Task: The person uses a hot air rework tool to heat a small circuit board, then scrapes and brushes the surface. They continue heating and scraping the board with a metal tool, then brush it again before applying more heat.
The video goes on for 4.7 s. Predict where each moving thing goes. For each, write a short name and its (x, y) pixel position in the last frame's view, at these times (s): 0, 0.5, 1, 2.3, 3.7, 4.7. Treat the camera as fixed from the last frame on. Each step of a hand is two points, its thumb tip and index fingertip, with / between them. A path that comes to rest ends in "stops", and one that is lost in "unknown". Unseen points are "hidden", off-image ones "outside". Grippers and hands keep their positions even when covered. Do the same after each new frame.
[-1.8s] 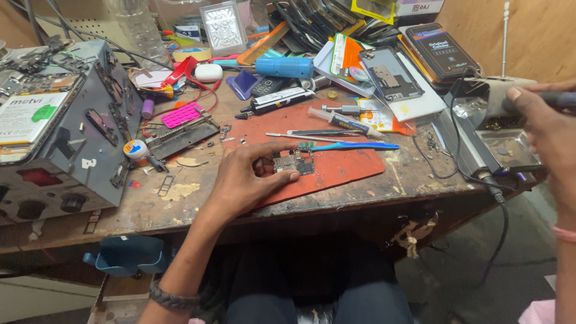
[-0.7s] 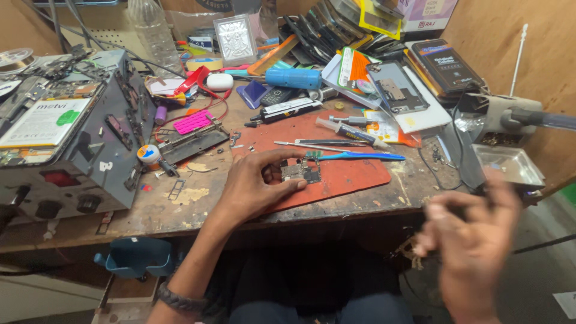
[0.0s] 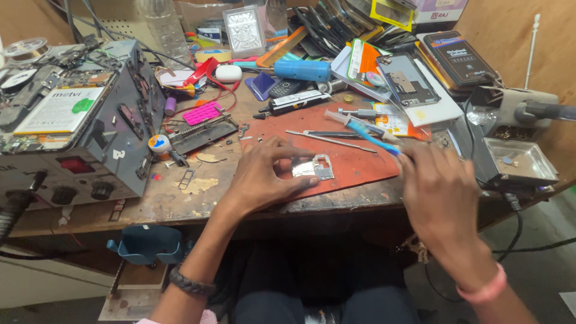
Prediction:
blue toothbrush: (389, 148) (348, 182) (342, 186) (331, 194) (422, 152) (422, 152)
thin metal scraping tool: (331, 141) (331, 141) (331, 141) (331, 141) (326, 140) (398, 137)
left hand: (314, 184)/(308, 156) (317, 186)/(306, 162) (319, 186)/(307, 163) (316, 187)/(304, 150) (305, 179)/(308, 152) (313, 172)/(308, 151)
right hand: (397, 164)/(402, 156) (366, 210)/(351, 179) (359, 225)/(345, 185) (349, 219)/(338, 192) (336, 149)/(338, 143) (402, 124)/(367, 142)

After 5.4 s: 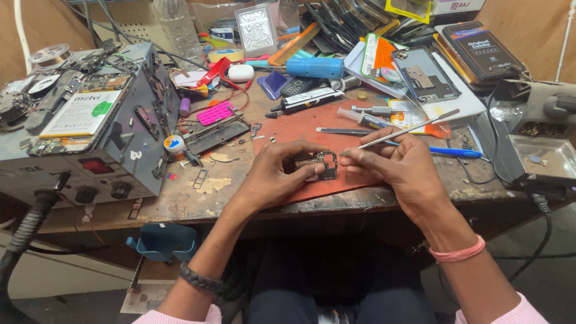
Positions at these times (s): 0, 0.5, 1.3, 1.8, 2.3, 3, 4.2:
thin metal scraping tool: (398, 134) (396, 133) (394, 129) (394, 131) (392, 129) (391, 131) (386, 132)
right hand: (359, 147)/(357, 140) (350, 154)/(348, 151) (348, 154)/(347, 148) (349, 153)/(346, 149) (349, 153)/(346, 149) (348, 153)/(345, 150) (346, 159)/(342, 156)

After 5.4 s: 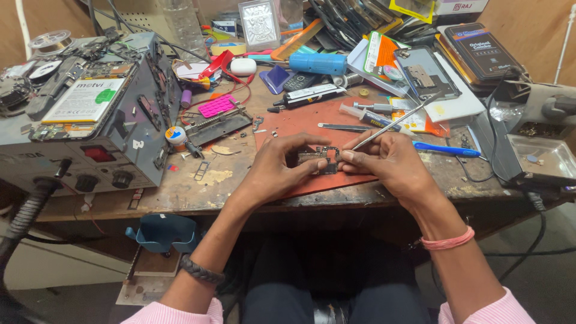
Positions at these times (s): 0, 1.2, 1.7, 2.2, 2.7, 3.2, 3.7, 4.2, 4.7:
small phone circuit board: (318, 158) (303, 147) stops
thin metal scraping tool: (391, 125) (395, 137) (393, 139) (393, 133) (385, 135) stops
left hand: (324, 167)/(326, 144) (304, 141)/(309, 131) (314, 156)/(313, 133) (313, 144)/(316, 145) stops
right hand: (347, 154)/(343, 151) (357, 152)/(355, 146) (354, 154)/(353, 148) (349, 157)/(344, 152) (341, 157)/(336, 154) stops

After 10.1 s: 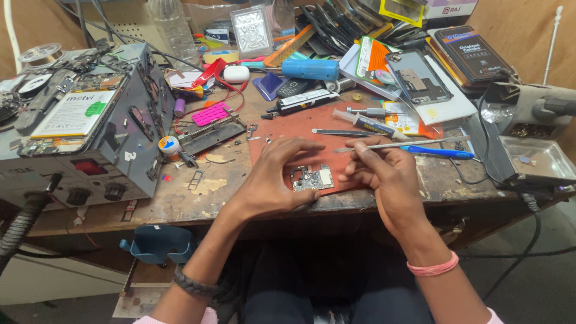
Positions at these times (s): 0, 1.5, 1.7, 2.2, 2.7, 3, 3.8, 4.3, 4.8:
thin metal scraping tool: (390, 146) (369, 133) (368, 135) (367, 134) stops
left hand: (314, 193)/(319, 147) (305, 181)/(302, 146) stops
right hand: (361, 144)/(350, 146) (333, 155)/(330, 158) (331, 156)/(328, 159) (330, 154)/(325, 154) (330, 157)/(327, 159) (330, 159)/(325, 160) (328, 161)/(326, 162) (329, 159)/(326, 161) (330, 156)/(327, 158)

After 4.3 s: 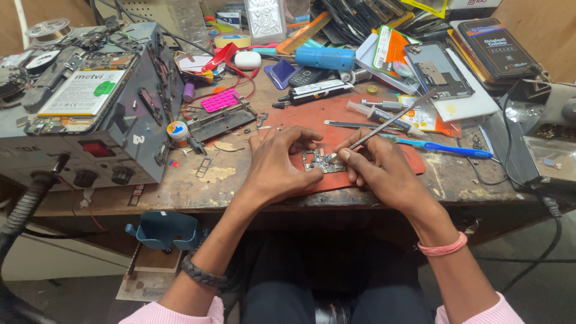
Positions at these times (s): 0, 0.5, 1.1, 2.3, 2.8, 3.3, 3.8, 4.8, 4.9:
blue toothbrush: (439, 148) (439, 148) (439, 148) (356, 180) (345, 187) (340, 188) (345, 196) (338, 176) (339, 176)
thin metal scraping tool: (383, 126) (386, 125) (370, 118) (365, 150) stops
left hand: (317, 173)/(315, 140) (317, 174)/(315, 140) (316, 172)/(313, 138) (324, 174)/(314, 138) (323, 173)/(316, 138) (324, 172)/(317, 135) (323, 172)/(315, 131) (318, 171)/(312, 126) (319, 171)/(311, 125)
right hand: (344, 153)/(340, 154) (346, 150)/(342, 151) (367, 127)/(372, 158) (369, 205)/(358, 173) (350, 211)/(348, 178) (347, 217)/(343, 180) (351, 225)/(347, 189) (347, 197)/(341, 170) (347, 198)/(342, 173)

